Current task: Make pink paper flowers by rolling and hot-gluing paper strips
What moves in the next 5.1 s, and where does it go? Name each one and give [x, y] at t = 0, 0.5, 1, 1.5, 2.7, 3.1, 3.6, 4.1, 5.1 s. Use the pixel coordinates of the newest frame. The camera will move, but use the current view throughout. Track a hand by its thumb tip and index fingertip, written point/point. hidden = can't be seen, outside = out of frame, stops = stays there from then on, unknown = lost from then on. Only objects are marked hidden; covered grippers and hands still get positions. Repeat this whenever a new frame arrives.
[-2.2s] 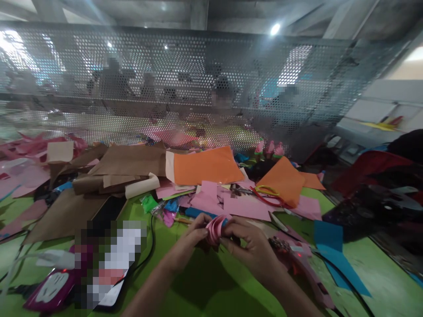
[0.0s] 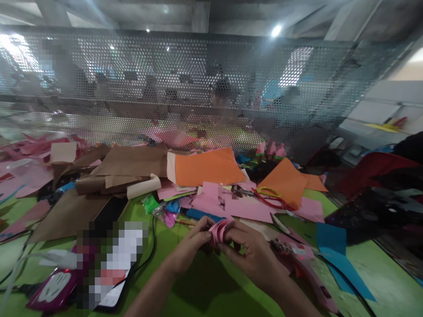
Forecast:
rolled pink paper flower: [219, 232] [220, 236] [221, 237] [219, 236] [227, 245] [225, 239] [225, 234] [222, 239] [224, 251]
left hand: [213, 234]/[217, 232] [212, 232]/[215, 235] [213, 234]/[216, 235] [212, 232]/[214, 234] [210, 253]/[220, 236] [218, 243]/[219, 228] [218, 233]/[222, 224] [215, 229]/[217, 229] [218, 240]/[218, 232]
right hand: [221, 241]/[217, 246] [218, 246]/[214, 249] [220, 249]/[216, 254] [219, 247]/[212, 250] [237, 241]/[235, 237] [231, 248]/[227, 243] [230, 240]/[224, 236] [222, 251]/[215, 248] [229, 237]/[223, 232]

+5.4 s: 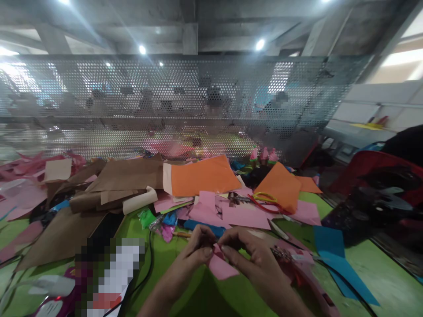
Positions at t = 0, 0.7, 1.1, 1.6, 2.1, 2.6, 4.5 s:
rolled pink paper flower: [221, 262] [221, 265] [222, 267] [223, 264] [221, 271] [222, 274] [224, 277]
pink hot glue gun: [301, 267] [301, 267] [301, 267] [306, 274] [310, 279] [332, 270] hidden
left hand: [212, 248]/[212, 240] [213, 251]/[213, 245] [214, 253]/[214, 245] [214, 249]/[214, 244] [212, 251]/[209, 244] [216, 256]/[213, 248] [217, 258]/[214, 254]
right hand: [223, 247]/[222, 248] [220, 248]/[225, 250] [223, 244]/[226, 248] [253, 238]/[248, 232] [322, 297]/[328, 297] [326, 283]/[323, 278] unknown

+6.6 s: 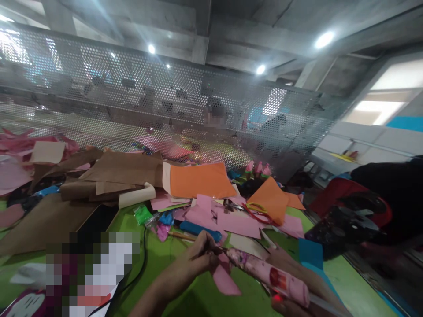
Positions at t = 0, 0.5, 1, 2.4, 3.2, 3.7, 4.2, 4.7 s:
rolled pink paper flower: [223, 276] [224, 273] [225, 270] [228, 278] [227, 284] stops
pink hot glue gun: hidden [273, 259] [286, 268] stops
left hand: [218, 257]/[214, 253] [219, 258]/[214, 253] [219, 253]/[214, 249] [223, 259]/[216, 256] [225, 263]/[216, 259] [227, 265]/[217, 261] stops

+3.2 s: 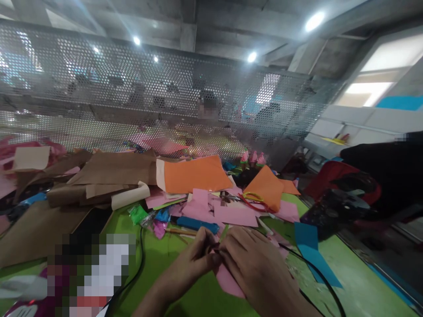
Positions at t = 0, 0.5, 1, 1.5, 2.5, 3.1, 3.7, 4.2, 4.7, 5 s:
rolled pink paper flower: [225, 274] [226, 277] [226, 276] [226, 276] [226, 270] [215, 247] [215, 244] [210, 240] [206, 237] [210, 245]
left hand: [221, 255]/[214, 251] [223, 257]/[215, 253] [223, 256]/[214, 253] [225, 258]/[214, 253] [221, 256]/[220, 247] [207, 229]/[215, 247] [220, 245]/[218, 243] unknown
right hand: [226, 255]/[228, 259] [226, 250]/[227, 257] [223, 248]/[226, 255] [223, 245]/[224, 250] [218, 244]/[214, 243] [224, 247]/[216, 233] [220, 230]/[217, 234] [225, 235]/[222, 233] [220, 246]/[214, 248] [223, 248]/[221, 242]

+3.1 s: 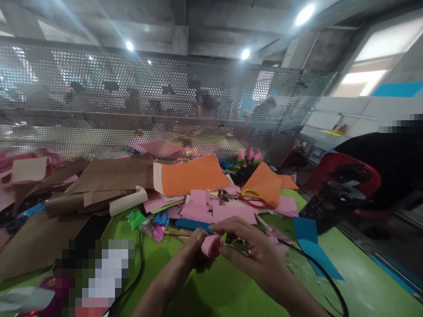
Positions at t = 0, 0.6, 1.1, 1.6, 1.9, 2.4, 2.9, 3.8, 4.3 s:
rolled pink paper flower: [211, 247] [211, 244] [206, 240] [202, 237] [206, 245] [214, 258] [205, 239] [207, 236] [204, 234]
left hand: [203, 230]/[212, 247] [215, 244]/[215, 243] unknown
right hand: [219, 246]/[211, 233] [216, 229]/[212, 234] [221, 234]/[218, 232] [217, 246]/[211, 248] [219, 247]/[216, 241] [226, 251]/[219, 243] [222, 245]/[211, 238] [215, 248]/[215, 254] [215, 248]/[213, 251]

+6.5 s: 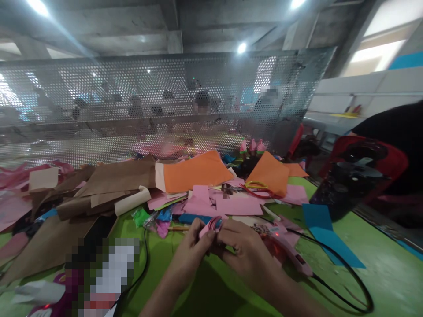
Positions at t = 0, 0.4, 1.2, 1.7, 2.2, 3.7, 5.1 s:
left hand: [214, 228]/[209, 239] [216, 232]/[211, 239] [214, 232]/[213, 234] [207, 227]/[210, 221] [205, 228]/[209, 216] [205, 225]/[209, 216] [209, 227]/[213, 222]
right hand: [210, 243]/[215, 254] [222, 230]/[216, 210] [219, 229]/[213, 219] [211, 242]/[209, 245] [212, 243]/[211, 248] [212, 243]/[212, 246] [215, 239]/[215, 245]

